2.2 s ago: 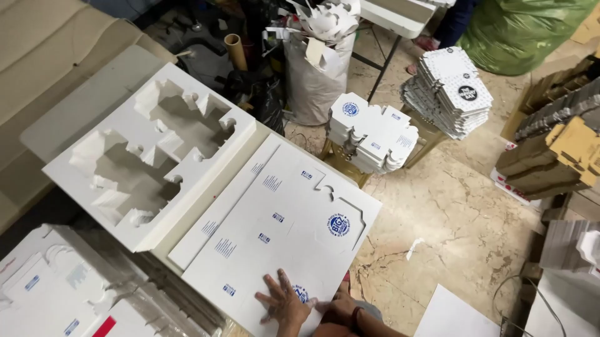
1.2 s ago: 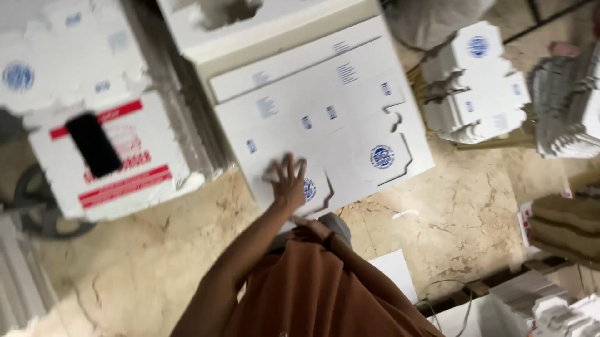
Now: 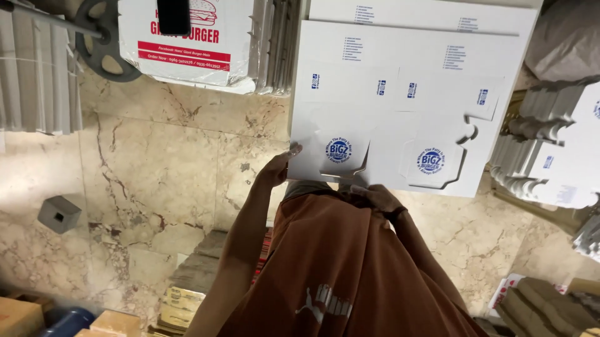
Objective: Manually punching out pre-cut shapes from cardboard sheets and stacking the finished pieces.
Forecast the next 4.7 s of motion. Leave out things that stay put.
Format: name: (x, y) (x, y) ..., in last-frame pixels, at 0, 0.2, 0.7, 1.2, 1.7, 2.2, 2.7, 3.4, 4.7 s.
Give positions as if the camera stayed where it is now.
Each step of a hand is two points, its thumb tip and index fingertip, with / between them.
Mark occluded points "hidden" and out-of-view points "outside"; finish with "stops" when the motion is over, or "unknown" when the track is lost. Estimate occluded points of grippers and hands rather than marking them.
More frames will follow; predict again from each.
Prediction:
left hand: (298, 148)/(299, 152) (310, 142)/(311, 142) (301, 146)/(309, 142) (306, 134)/(314, 143) (301, 135)/(314, 143) (300, 134)/(310, 138) (309, 135)/(315, 138) (313, 122)/(320, 135) (310, 149)/(302, 127)
right hand: (351, 184)/(354, 192) (342, 155)/(347, 164) (319, 157)/(329, 167) (324, 123)/(327, 138) (314, 122)/(329, 133) (319, 118)/(333, 126) (326, 125)/(333, 129) (328, 128)/(335, 132) (394, 171)/(394, 159)

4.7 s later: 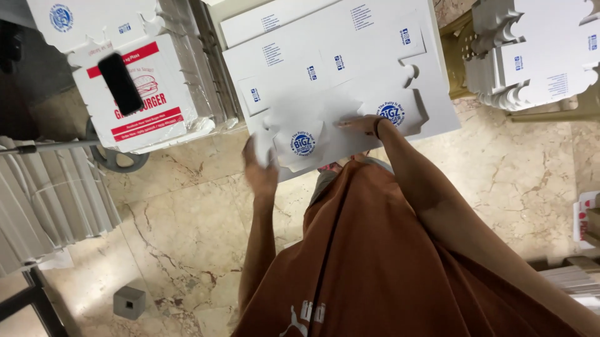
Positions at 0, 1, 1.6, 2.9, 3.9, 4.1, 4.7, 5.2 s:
white die-cut cardboard sheets with blue logos: (334, 86) (341, 79) (336, 79) (337, 81) (329, 79) (328, 87) (426, 92) (325, 17)
left hand: (273, 149)/(257, 135) (356, 96)/(348, 50) (345, 90)/(347, 53) (318, 106)/(303, 78) (334, 21)/outside (337, 14)/outside (321, 72)/(327, 71) (319, 146)/(319, 134)
right hand: (359, 136)/(357, 127) (340, 113)/(366, 119) (341, 121)/(357, 130) (346, 105)/(344, 112) (383, 137)/(377, 147) (368, 135)/(365, 137) (478, 120)/(477, 111) outside

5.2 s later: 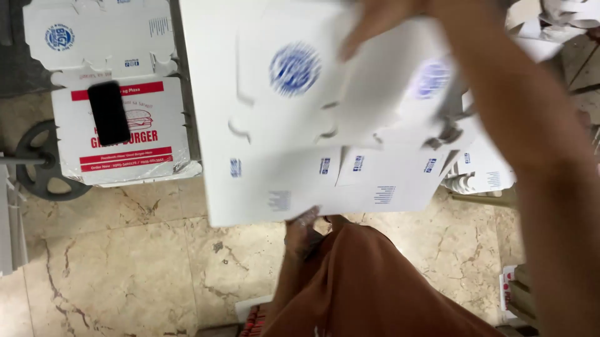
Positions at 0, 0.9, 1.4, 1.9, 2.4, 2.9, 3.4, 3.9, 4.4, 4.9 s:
white die-cut cardboard sheets with blue logos: (342, 117) (311, 150) (319, 154) (319, 148) (316, 148) (311, 146) (306, 153) (304, 152) (306, 151) (309, 154)
left hand: (315, 219)/(315, 207) (365, 197)/(362, 186) (385, 179)/(371, 144) (386, 192)/(372, 158) (380, 191)/(371, 158) (346, 195)/(356, 163) (330, 194)/(352, 170) (340, 185)/(355, 172) (304, 196)/(287, 166) (300, 190)/(281, 156)
right hand: (325, 72)/(324, 27) (404, 193)/(394, 193) (391, 192)/(400, 209) (402, 191)/(392, 196) (398, 197)/(399, 212) (365, 199)/(363, 200) (331, 216)/(324, 210) (327, 216)/(323, 209) (310, 208)/(310, 204) (311, 209)/(310, 205)

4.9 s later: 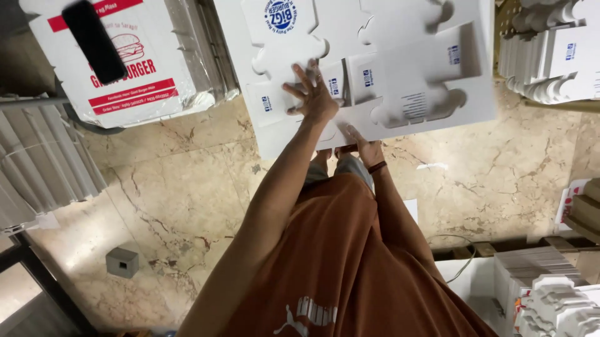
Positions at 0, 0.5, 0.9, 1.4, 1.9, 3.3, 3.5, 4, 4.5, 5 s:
white die-cut cardboard sheets with blue logos: (345, 54) (351, 58) (346, 54) (347, 54) (342, 57) (349, 61) (347, 51) (347, 49) (345, 41) (345, 49)
left hand: (336, 103)/(309, 61) (330, 129)/(317, 85) (327, 125)/(315, 86) (304, 129)/(313, 91) (282, 135)/(312, 104) (271, 97)/(256, 67) (261, 70)/(227, 56) (252, 76)/(225, 55) (244, 47)/(204, 34) (258, 71)/(227, 62)
right hand: (349, 126)/(348, 121) (350, 127)/(359, 118) (351, 128)/(347, 128) (305, 146)/(314, 137) (270, 155)/(279, 147) (374, 132)/(376, 129) (458, 40)/(471, 39) outside (485, 8)/outside (468, 5)/outside

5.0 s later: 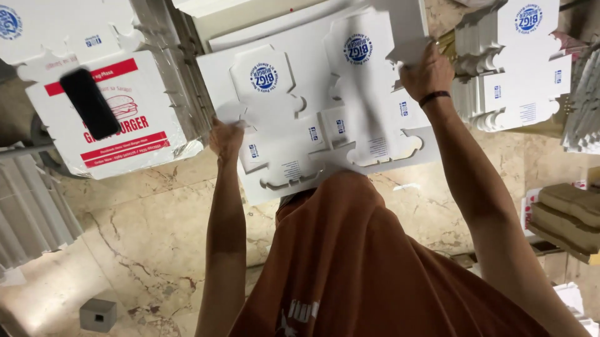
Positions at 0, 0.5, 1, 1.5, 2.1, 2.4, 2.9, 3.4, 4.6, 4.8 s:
white die-cut cardboard sheets with blue logos: (319, 105) (320, 102) (322, 102) (334, 64) (323, 97) (313, 108) (311, 111) (310, 107) (318, 102) (318, 102)
white burger box cutout with blue logo: hidden hidden hidden hidden (465, 82) (465, 82) (465, 82) (456, 80) (527, 58) (532, 53)
left hand: (245, 124)/(216, 118) (236, 114)/(206, 99) (246, 113)/(222, 107) (227, 115)/(190, 97) (235, 110)/(206, 99) (242, 118)/(212, 111) (374, 133)/(367, 121) (417, 132)/(407, 113) (280, 186)/(265, 183) (267, 184)/(242, 183)
right hand: (411, 71)/(427, 49) (422, 70)/(436, 48) (412, 72)/(430, 59) (467, 61)/(500, 27) (420, 66)/(430, 47) (393, 86)/(417, 72) (393, 86)/(413, 68) (438, 49)/(436, 29) (559, 36)/(570, 27) (534, 34)/(543, 20)

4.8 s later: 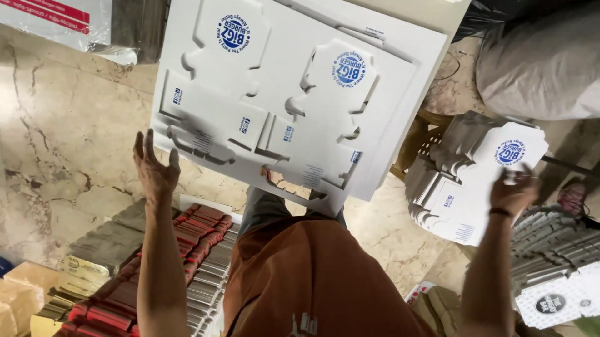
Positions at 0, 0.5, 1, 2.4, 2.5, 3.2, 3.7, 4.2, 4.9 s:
white die-cut cardboard sheets with blue logos: (277, 101) (274, 98) (275, 95) (286, 119) (286, 119) (265, 109) (270, 111) (257, 120) (255, 128)
left hand: (174, 145)/(147, 127) (181, 63)/(166, 46) (184, 55)/(172, 3) (142, 123)/(133, 103) (156, 142)/(137, 121) (156, 151)/(140, 123) (201, 163)/(207, 163) (191, 173)/(197, 171) (181, 164)/(194, 159)
right hand: (501, 170)/(515, 163) (360, 129)/(395, 124) (354, 123)/(391, 124) (361, 133)/(401, 122) (360, 132)/(401, 122) (357, 133)/(396, 123) (358, 132)/(397, 126) (296, 194)/(318, 177) (313, 208)/(316, 215)

